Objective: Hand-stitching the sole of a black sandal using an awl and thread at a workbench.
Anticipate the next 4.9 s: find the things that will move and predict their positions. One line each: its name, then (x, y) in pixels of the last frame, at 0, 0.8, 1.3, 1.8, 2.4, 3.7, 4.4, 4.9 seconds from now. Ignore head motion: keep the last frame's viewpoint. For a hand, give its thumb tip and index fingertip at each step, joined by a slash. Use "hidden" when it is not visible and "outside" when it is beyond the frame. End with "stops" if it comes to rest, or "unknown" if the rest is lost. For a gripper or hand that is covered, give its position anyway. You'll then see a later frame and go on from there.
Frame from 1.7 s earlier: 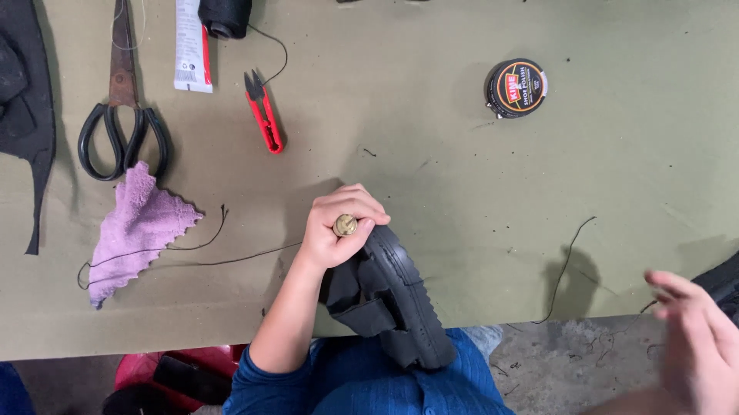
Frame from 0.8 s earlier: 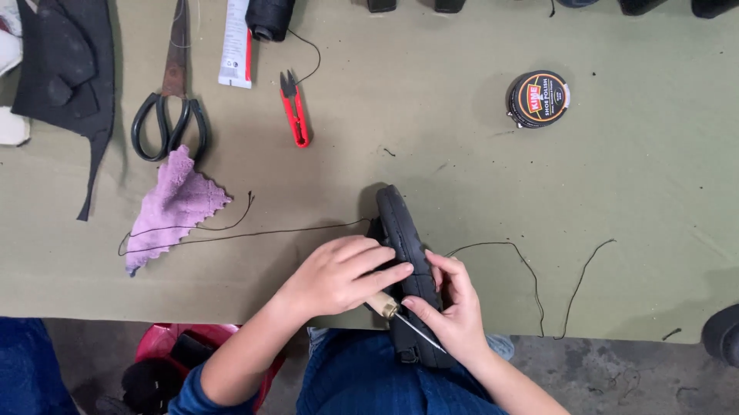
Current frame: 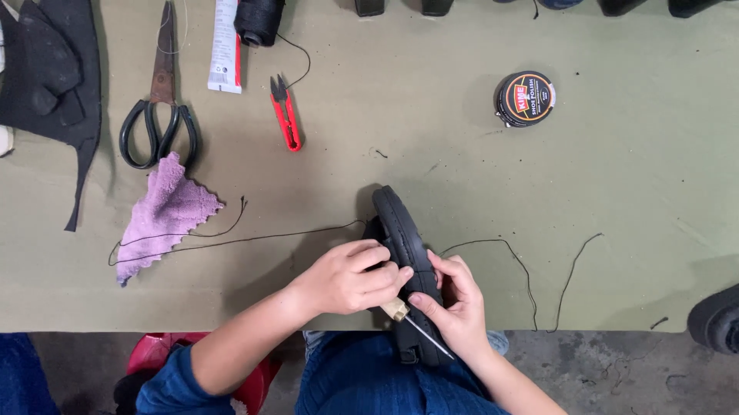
black sandal: (406, 271) (417, 274) (428, 258) (427, 256) (417, 259) (422, 255) (409, 261) (404, 256)
wooden-handled awl: (404, 316) (355, 275) (354, 248) (342, 202) (348, 191) (328, 205) (351, 280) (364, 282)
black stitching thread: (254, 237) (239, 258) (277, 259) (273, 251) (263, 254) (237, 263) (247, 267) (247, 267)
left hand: (400, 272)/(405, 273) (378, 281)/(377, 287) (401, 268)/(394, 274) (370, 230)/(370, 237) (373, 219)/(375, 224) (358, 229)/(361, 227) (353, 298)/(343, 271) (362, 295)/(363, 261)
right hand: (414, 297)/(429, 257) (443, 282)/(461, 290) (456, 316)/(443, 327) (477, 306)/(461, 322) (468, 307)/(454, 321) (443, 331)/(435, 343) (454, 311)/(473, 279) (445, 308)/(454, 292)

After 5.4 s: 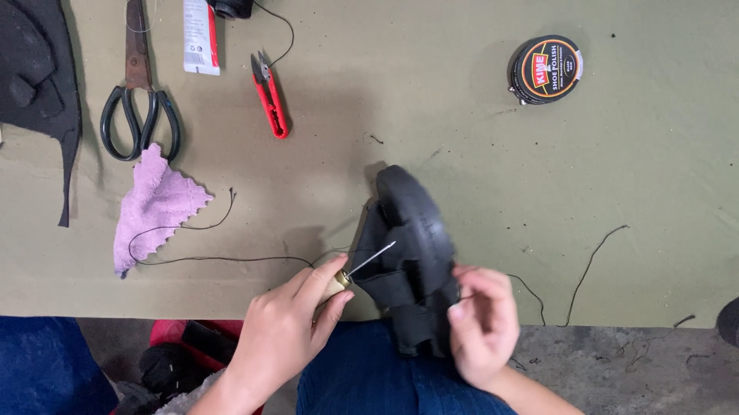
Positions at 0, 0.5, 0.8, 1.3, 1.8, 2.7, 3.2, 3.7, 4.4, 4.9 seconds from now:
black sandal: (409, 263) (424, 241) (438, 249) (424, 249) (406, 244) (404, 233) (402, 231) (408, 225) (404, 225) (402, 224)
wooden-handled awl: (344, 278) (419, 288) (451, 255) (369, 262) (336, 282) (389, 255) (389, 250) stops
black stitching thread: (237, 259) (237, 259) (237, 259) (502, 230) (508, 229) stops
left hand: (346, 294)/(343, 260) (426, 302)/(415, 277) (453, 259)/(443, 249) (367, 263)/(381, 259) (352, 282)/(351, 277) (380, 270)/(383, 232) (383, 267)/(386, 226) (391, 266)/(387, 225) (392, 261)/(383, 224) (394, 260)/(386, 224)
right hand: (459, 306)/(468, 281) (470, 259)/(487, 224) (462, 267)/(470, 233) (545, 257)/(554, 240) (421, 281)/(425, 248) (421, 277)/(420, 246) (420, 276)/(419, 245) (431, 270)/(434, 243) (434, 267)/(432, 245) (435, 265)/(432, 244)

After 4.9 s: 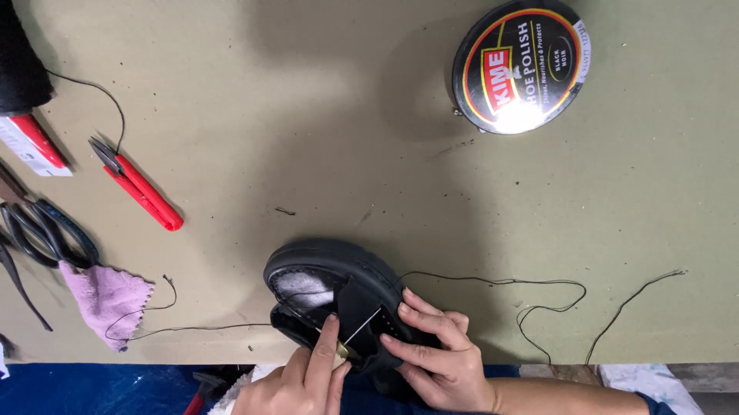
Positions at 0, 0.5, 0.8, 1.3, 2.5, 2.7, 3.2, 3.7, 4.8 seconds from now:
black sandal: (352, 307) (350, 305) (351, 306) (353, 305) (341, 367) (334, 368) (335, 360) (340, 354) (373, 314)
wooden-handled awl: (342, 349) (343, 347) (345, 346) (349, 343) (316, 374) (311, 383) (311, 382) (314, 380) (360, 335)
left hand: (344, 361)/(330, 316) (345, 359)/(331, 315) (348, 357)/(333, 315) (354, 353)/(335, 312) (316, 382)/(310, 357) (310, 391)/(307, 366) (308, 398)/(308, 363) (311, 396)/(314, 358) (359, 354)/(352, 309)
right hand: (398, 352)/(385, 342) (396, 350)/(384, 341) (401, 348)/(385, 340) (401, 348)/(385, 341) (348, 404)/(353, 333) (342, 397)/(344, 345) (345, 390)/(349, 343) (353, 382)/(356, 342) (418, 338)/(416, 315)

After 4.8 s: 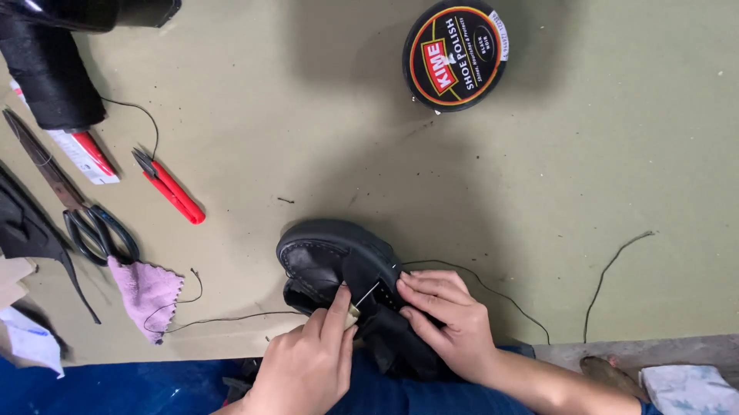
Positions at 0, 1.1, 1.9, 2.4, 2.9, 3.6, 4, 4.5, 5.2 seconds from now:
black sandal: (360, 288) (356, 327) (326, 351) (332, 348) (340, 335) (333, 344) (332, 345) (322, 324) (321, 338)
wooden-handled awl: (352, 311) (323, 330) (299, 348) (304, 346) (312, 334) (309, 342) (307, 341) (325, 315) (326, 305)
black stitching thread: (476, 276) (410, 268) (417, 312) (361, 358) (374, 321) (363, 318) (370, 320) (349, 278) (354, 251)
left hand: (352, 330)/(344, 287) (321, 339)/(318, 319) (297, 353)/(296, 336) (301, 351)/(299, 334) (309, 344)/(311, 321) (306, 351)/(307, 328) (303, 349)/(305, 329) (332, 328)/(317, 310) (334, 322)/(315, 300)
right hand: (403, 310)/(399, 287) (440, 331)/(431, 304) (471, 366)/(454, 363) (364, 408)/(370, 406) (356, 360)/(354, 349) (340, 382)/(331, 370) (349, 376)/(342, 366) (363, 337)/(327, 334) (327, 335)/(329, 332)

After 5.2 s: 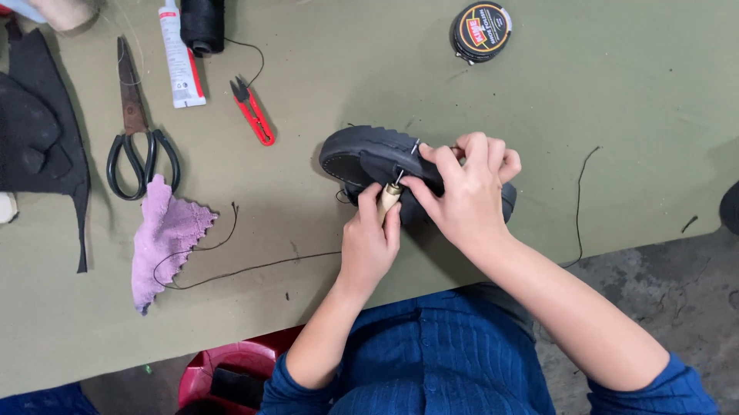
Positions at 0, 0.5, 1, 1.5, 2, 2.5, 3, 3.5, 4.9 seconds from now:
black sandal: (410, 175) (413, 176) (413, 181) (414, 185) (417, 188) (417, 192) (413, 195) (412, 195) (416, 185)
wooden-handled awl: (391, 191) (393, 194) (389, 200) (385, 206) (387, 212) (385, 218) (378, 222) (380, 224) (374, 237)
black stitching thread: (416, 148) (271, 266) stops
left hand: (396, 208)/(380, 189) (396, 213)/(380, 190) (393, 217)/(381, 194) (391, 223)/(378, 195) (393, 232)/(382, 201) (386, 238)/(384, 212) (379, 240)/(382, 217) (376, 240)/(386, 217) (382, 256)/(366, 228)
right hand: (412, 178)/(425, 154) (409, 175)/(426, 154) (409, 177)/(424, 157) (412, 177)/(425, 159) (415, 179)/(427, 161) (412, 184)/(422, 164) (407, 185)/(416, 168) (408, 185)/(415, 167) (409, 177)/(425, 152)

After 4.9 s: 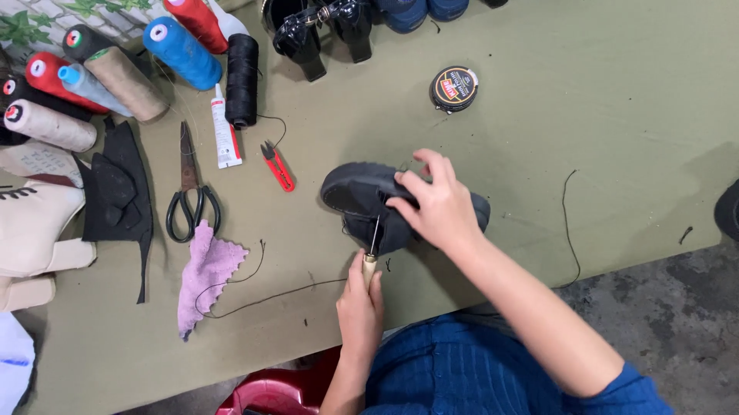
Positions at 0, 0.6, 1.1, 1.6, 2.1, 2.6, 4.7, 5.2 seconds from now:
black sandal: (397, 207) (395, 206) (396, 206) (393, 206) (392, 204) (386, 210) (425, 253) (432, 256)
wooden-handled awl: (371, 258) (364, 250) (351, 242) (356, 246) (237, 347) hidden (391, 175) (400, 174)
black stitching thread: (289, 290) (285, 290) (269, 292) (270, 291) (308, 284) (312, 317) hidden hidden
left hand: (378, 274)/(364, 251) (372, 266)/(357, 246) (353, 256)/(349, 237) (357, 257)/(356, 236) (235, 377)/(232, 346) (80, 401)/outside (406, 187)/(411, 189) (415, 185)/(419, 188)
right hand: (391, 201)/(402, 180) (391, 207)/(400, 162) (390, 199)/(397, 175) (390, 197)/(395, 175) (385, 197)/(395, 175) (397, 217)/(413, 174) unknown

